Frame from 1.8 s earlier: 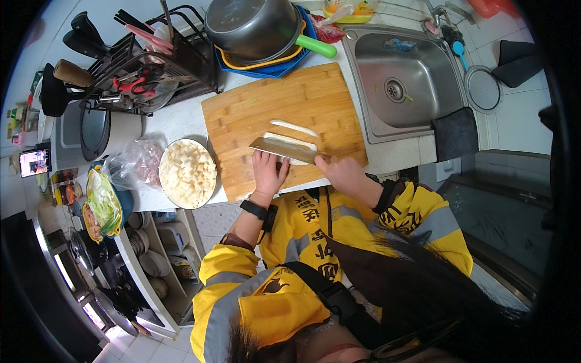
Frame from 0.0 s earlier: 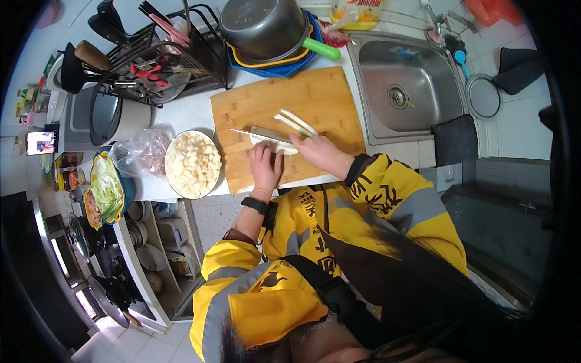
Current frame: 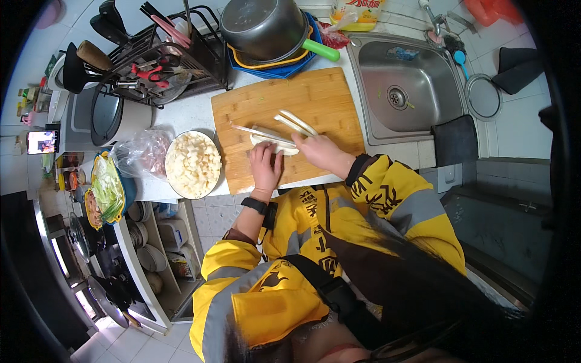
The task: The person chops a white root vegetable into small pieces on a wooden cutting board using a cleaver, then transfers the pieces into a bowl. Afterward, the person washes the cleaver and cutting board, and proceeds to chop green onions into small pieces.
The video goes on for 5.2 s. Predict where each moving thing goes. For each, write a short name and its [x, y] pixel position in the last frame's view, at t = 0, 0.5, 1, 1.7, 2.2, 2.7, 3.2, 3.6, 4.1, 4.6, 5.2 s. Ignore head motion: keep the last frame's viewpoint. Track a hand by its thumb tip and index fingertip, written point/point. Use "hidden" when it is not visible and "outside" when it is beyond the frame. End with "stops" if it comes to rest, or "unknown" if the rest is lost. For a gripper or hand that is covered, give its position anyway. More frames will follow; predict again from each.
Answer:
steel cleaver with black handle: [270, 135] [291, 140] [285, 147] [282, 153] [282, 134] [278, 152] [325, 115] [337, 122] [324, 119] [319, 127] [308, 119]
white root vegetable: [275, 145] [285, 151] [284, 153] [284, 154] [285, 155] [287, 146] [298, 137] stops
left hand: [281, 153]/[275, 147] [287, 161]/[280, 151] [283, 161]/[276, 153] [280, 161]/[277, 155] [280, 161]/[277, 154] [279, 162]/[277, 157] [289, 148]/[300, 122] [300, 143]/[284, 116] [298, 147]/[292, 123] [306, 145]/[302, 129] [305, 145]/[301, 131]
right hand: [304, 149]/[301, 141] [326, 162]/[322, 153] [321, 168]/[314, 158] [321, 168]/[317, 160] [306, 153]/[309, 145] [305, 163]/[309, 157] [346, 139]/[351, 137] [357, 152]/[357, 147] [346, 151]/[346, 145] [348, 162]/[345, 151] [338, 149]/[335, 139]

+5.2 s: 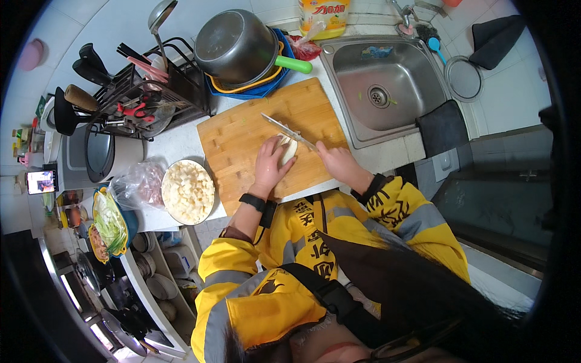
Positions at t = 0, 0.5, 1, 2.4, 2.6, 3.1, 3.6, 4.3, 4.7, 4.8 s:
steel cleaver with black handle: [291, 133] [279, 139] [277, 145] [278, 152] [279, 160] [275, 160] [272, 156] [267, 166] [278, 138] [284, 140]
white root vegetable: [287, 149] [286, 150] [282, 157] [278, 158] [278, 155] stops
left hand: [292, 159]/[287, 146] [291, 164]/[285, 152] [286, 170]/[281, 159] [281, 176]/[274, 168] [279, 176]/[271, 169] [273, 177]/[268, 169] [270, 177]/[265, 169] [266, 179]/[264, 174] [270, 173]/[267, 167] [265, 171]/[262, 165]
right hand: [325, 157]/[320, 149] [315, 161]/[312, 154] [313, 166]/[310, 159] [312, 172]/[312, 166] [314, 178]/[309, 171] [311, 180]/[308, 171] [303, 175]/[305, 168] [297, 180]/[298, 172] [306, 163]/[308, 155] [317, 163]/[318, 154]

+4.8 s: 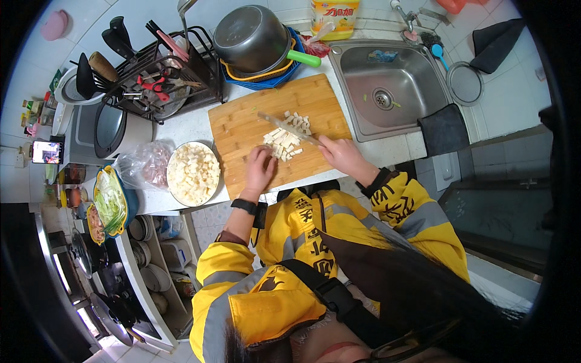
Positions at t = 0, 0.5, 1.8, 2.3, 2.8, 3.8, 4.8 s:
steel cleaver with black handle: [291, 129] [312, 150] [319, 139] [299, 149] [225, 158] [211, 152] [211, 147]
white root vegetable: [287, 138] [294, 128] [294, 137] [289, 123] [201, 144] hidden hidden
left hand: [271, 158]/[268, 152] [293, 151]/[294, 138] [293, 139]/[283, 121] [300, 132]/[290, 116] [216, 145]/[200, 135] [188, 169]/[176, 164] [208, 166]/[203, 162]
right hand: [322, 152]/[322, 144] [339, 151]/[334, 143] [329, 160]/[328, 159] [301, 164]/[301, 165] [236, 174]/[237, 176] [227, 165]/[228, 165] [228, 162]/[230, 163]

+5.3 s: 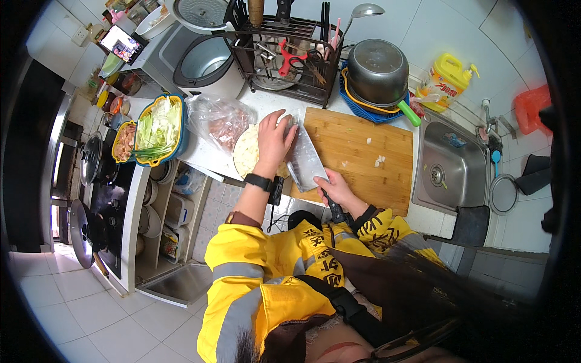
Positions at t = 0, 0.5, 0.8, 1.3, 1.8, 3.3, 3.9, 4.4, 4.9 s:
steel cleaver with black handle: [305, 158] [334, 156] [400, 174] [385, 164] [354, 179] [333, 163] [335, 165] [352, 162] [344, 161]
left hand: [291, 128]/[287, 121] [286, 144]/[284, 134] [336, 170]/[334, 158] [360, 163]/[367, 151] [346, 179]/[339, 159] [221, 165]/[220, 164] [237, 153]/[237, 146] [234, 186]/[229, 182] [248, 186]/[236, 176]
right hand: [315, 178]/[313, 179] [343, 181]/[342, 183] [397, 195]/[396, 196] [385, 188]/[386, 189] [356, 203]/[355, 202] [337, 187]/[341, 187] [338, 189]/[341, 189] [355, 182]/[358, 182] [360, 191]/[374, 174]

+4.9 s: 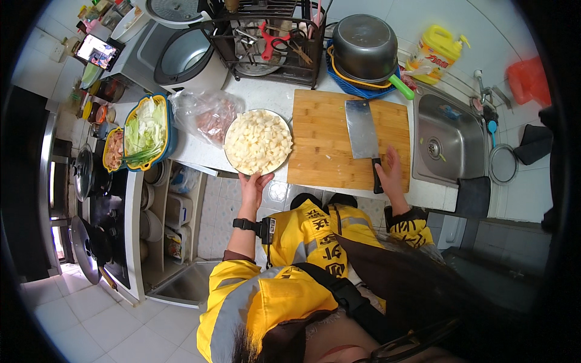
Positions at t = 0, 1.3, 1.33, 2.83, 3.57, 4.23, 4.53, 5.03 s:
round bowl of diced white vegetable: [259, 142] [296, 280] [299, 283] outside outside outside outside outside
left hand: [259, 173]/[244, 164] [306, 275]/[285, 271] [309, 282]/[288, 279] outside outside outside outside outside
right hand: [376, 166]/[388, 147] [378, 217]/[368, 210] [376, 221]/[364, 215] outside outside outside outside outside

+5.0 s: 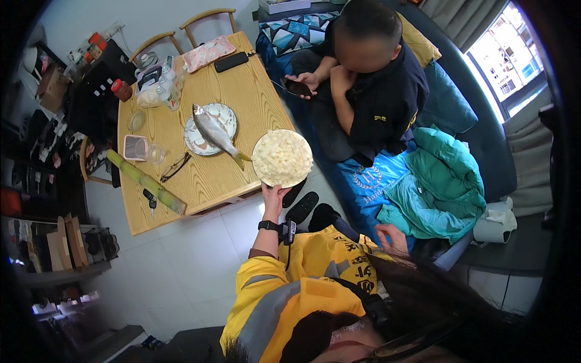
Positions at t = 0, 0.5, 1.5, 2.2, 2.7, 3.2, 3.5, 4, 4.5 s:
round bowl of diced white vegetable: [282, 159] [282, 142] [313, 202] hidden hidden hidden hidden hidden hidden
left hand: [280, 186]/[267, 174] [279, 175]/[263, 168] [368, 295]/[362, 296] outside outside outside outside outside outside
right hand: [379, 233]/[378, 228] [384, 208]/[382, 202] outside outside outside outside outside outside outside

